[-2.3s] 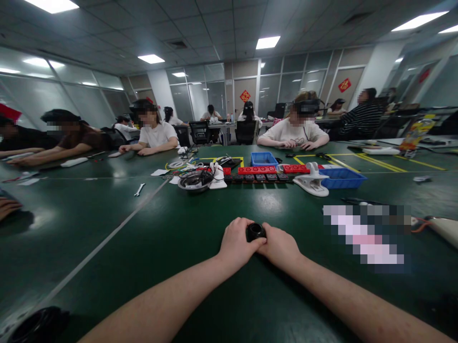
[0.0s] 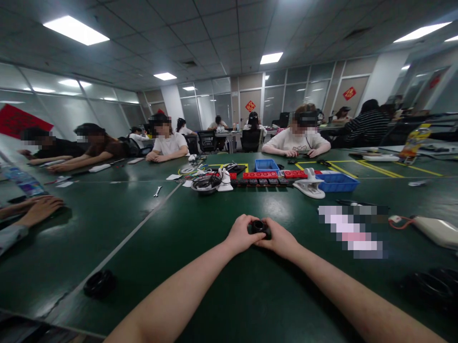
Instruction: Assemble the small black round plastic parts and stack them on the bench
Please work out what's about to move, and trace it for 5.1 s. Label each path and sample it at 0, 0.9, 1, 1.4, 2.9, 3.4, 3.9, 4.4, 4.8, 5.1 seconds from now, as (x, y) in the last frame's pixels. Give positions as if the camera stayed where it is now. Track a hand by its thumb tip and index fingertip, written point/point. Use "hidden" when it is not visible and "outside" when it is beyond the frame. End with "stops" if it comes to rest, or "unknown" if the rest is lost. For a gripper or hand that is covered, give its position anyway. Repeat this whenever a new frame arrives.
black plastic threaded ring: (257, 226) (260, 232) (260, 233) (260, 231) (259, 231) (257, 229) (258, 227) (260, 233) stops
left hand: (263, 236)/(260, 224) (265, 245)/(264, 229) (265, 246)/(264, 229) (266, 243)/(261, 229) (263, 242)/(262, 227) (262, 241)/(259, 226) (264, 236)/(256, 226) (263, 245)/(263, 230) stops
right hand: (258, 241)/(260, 226) (265, 247)/(261, 238) (265, 247)/(262, 238) (262, 248)/(268, 236) (268, 245)/(258, 236) (261, 246)/(261, 235) (260, 237)/(263, 232) (266, 249)/(256, 235) (265, 250)/(258, 240) (265, 250)/(259, 240)

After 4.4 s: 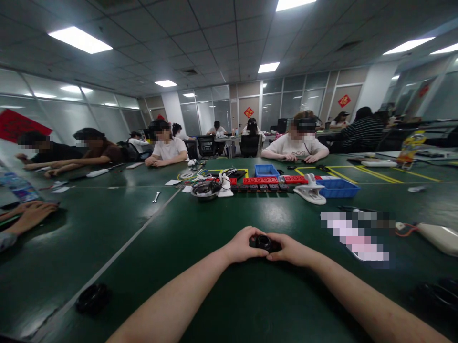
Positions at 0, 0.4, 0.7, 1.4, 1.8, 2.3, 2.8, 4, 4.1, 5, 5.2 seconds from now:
right hand: (269, 258)/(259, 243) (269, 259)/(261, 248) (269, 260)/(262, 248) (262, 249)/(267, 244) (272, 262)/(260, 245) (270, 261)/(261, 249) (270, 261)/(262, 249) (266, 258)/(259, 241) (267, 260)/(259, 245) (269, 266)/(263, 249) (266, 265)/(267, 249)

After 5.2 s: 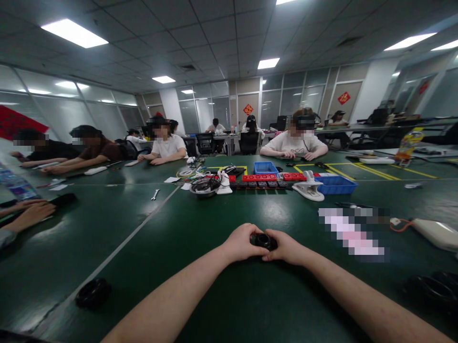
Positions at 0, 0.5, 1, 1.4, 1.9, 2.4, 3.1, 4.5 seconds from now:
left hand: (268, 254)/(262, 239) (267, 244)/(258, 233) (267, 250)/(263, 234) (267, 251)/(264, 236) (270, 253)/(265, 237) (271, 253)/(263, 238) (266, 247)/(261, 233) (267, 242)/(257, 232)
right hand: (265, 260)/(265, 245) (259, 245)/(266, 240) (267, 252)/(260, 237) (268, 254)/(261, 245) (268, 256)/(266, 245) (264, 259)/(269, 244) (267, 253)/(258, 233) (261, 247)/(268, 239)

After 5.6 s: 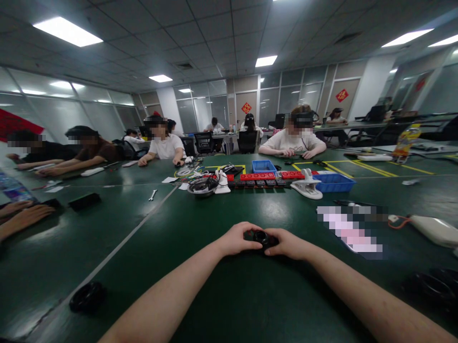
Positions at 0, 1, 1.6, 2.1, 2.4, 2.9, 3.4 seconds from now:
right hand: (267, 253)/(259, 242) (260, 251)/(261, 234) (266, 252)/(259, 239) (265, 253)/(259, 242) (264, 252)/(263, 242) (257, 246)/(263, 237) (264, 257)/(255, 243)

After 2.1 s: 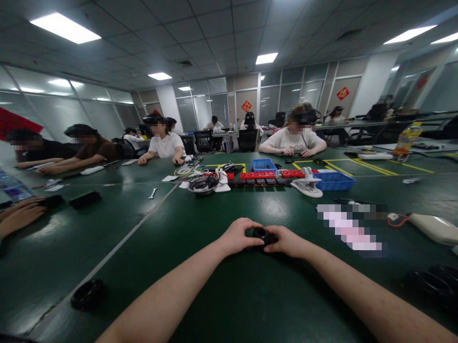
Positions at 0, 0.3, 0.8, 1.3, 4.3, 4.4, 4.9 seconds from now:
right hand: (265, 251)/(259, 240) (264, 250)/(263, 240) (257, 244)/(263, 235) (264, 255)/(255, 241) unknown

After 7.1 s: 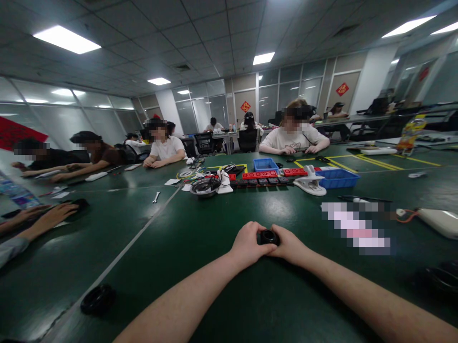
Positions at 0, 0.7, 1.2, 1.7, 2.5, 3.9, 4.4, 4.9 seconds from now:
black plastic threaded ring: (267, 236) (265, 236) (265, 237) (266, 235) (265, 238) (259, 235) (259, 234) (212, 261)
left hand: (275, 247)/(266, 233) (274, 246)/(265, 232) (274, 246)/(264, 231) (271, 246)/(268, 231) (270, 256)/(263, 237) (271, 251)/(263, 228) (268, 244)/(261, 232) (220, 270)/(215, 254)

